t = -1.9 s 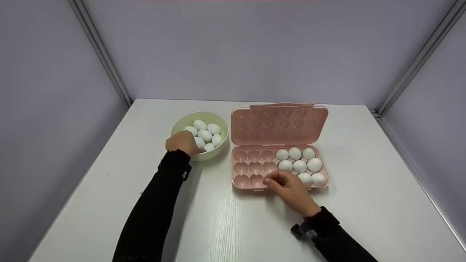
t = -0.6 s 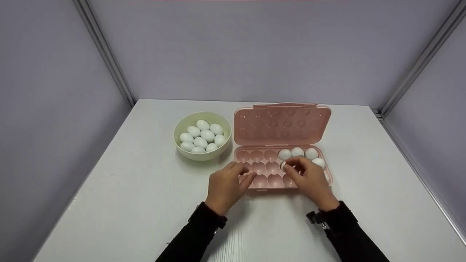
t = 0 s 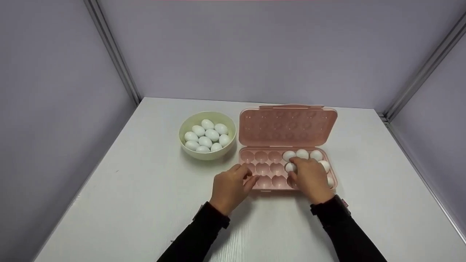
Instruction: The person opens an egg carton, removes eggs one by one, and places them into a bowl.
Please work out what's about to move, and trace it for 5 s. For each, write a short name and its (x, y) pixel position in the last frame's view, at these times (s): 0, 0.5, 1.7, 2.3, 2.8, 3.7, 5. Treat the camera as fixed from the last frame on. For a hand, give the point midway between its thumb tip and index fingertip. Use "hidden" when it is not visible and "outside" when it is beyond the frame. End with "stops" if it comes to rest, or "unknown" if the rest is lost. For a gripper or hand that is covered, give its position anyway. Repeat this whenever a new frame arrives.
white egg: (291, 167) (279, 164) (268, 180) (268, 179) (256, 168) (206, 140) hidden
left hand: (253, 177) (256, 175) (269, 181) (267, 181) (256, 169) (205, 139) (215, 136)
right hand: (289, 166) (279, 162) (269, 175) (272, 177) (265, 179) stops

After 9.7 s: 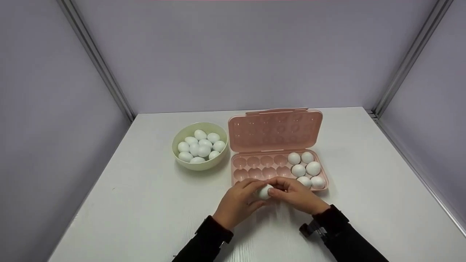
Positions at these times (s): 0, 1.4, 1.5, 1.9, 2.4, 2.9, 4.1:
white egg: (266, 191) (264, 192) (264, 192) (263, 191) (242, 173) (200, 156) (201, 156)
left hand: (266, 193) (265, 193) (265, 193) (264, 193) (242, 175) (199, 156) (200, 153)

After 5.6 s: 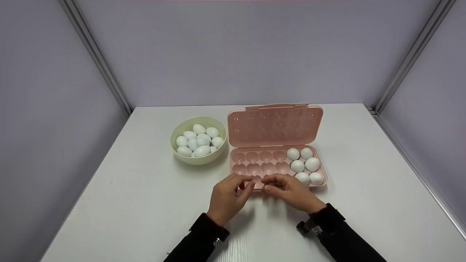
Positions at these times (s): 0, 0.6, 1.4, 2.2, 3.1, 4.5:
white egg: (302, 178) (302, 178) (299, 176) (295, 171) (263, 187) (259, 191)
left hand: (252, 182) (252, 183) (252, 184) (253, 184) (261, 190) (262, 192)
right hand: (262, 186) (263, 185) (293, 175) (291, 170) (266, 181) (264, 183)

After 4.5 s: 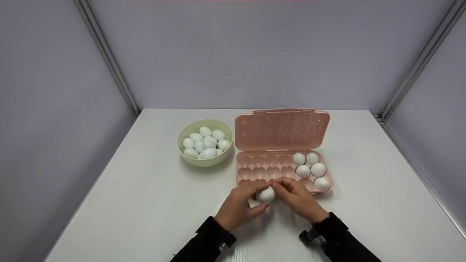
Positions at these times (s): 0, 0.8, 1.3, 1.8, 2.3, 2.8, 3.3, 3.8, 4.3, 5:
white egg: (266, 194) (231, 164) (211, 153) (219, 147) stops
left hand: (268, 195) (231, 165) (211, 151) (218, 147) (222, 146) (223, 148) (255, 176) (258, 187) stops
right hand: (270, 187) (270, 189) (270, 188) (269, 188) (269, 188) (269, 188) (270, 188) (271, 187) (286, 173) (303, 169)

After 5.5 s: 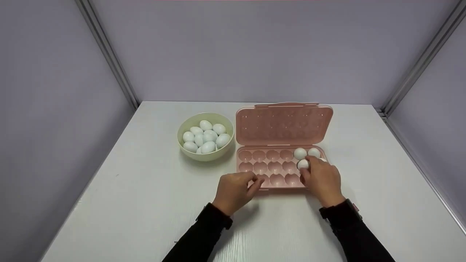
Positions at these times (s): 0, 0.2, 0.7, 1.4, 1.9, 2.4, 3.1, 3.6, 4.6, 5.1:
white egg: (303, 165) (301, 160) (271, 180) (270, 185) (270, 185) (270, 184) (265, 180) (245, 164) (197, 138) (199, 138)
left hand: (258, 182) (258, 182) (266, 176) (274, 185) (272, 185) (271, 185) (266, 181) (246, 163) (195, 137) (198, 137)
right hand: (305, 163) (301, 161) (272, 177) (271, 180) (271, 180) (272, 181) (270, 183) stops

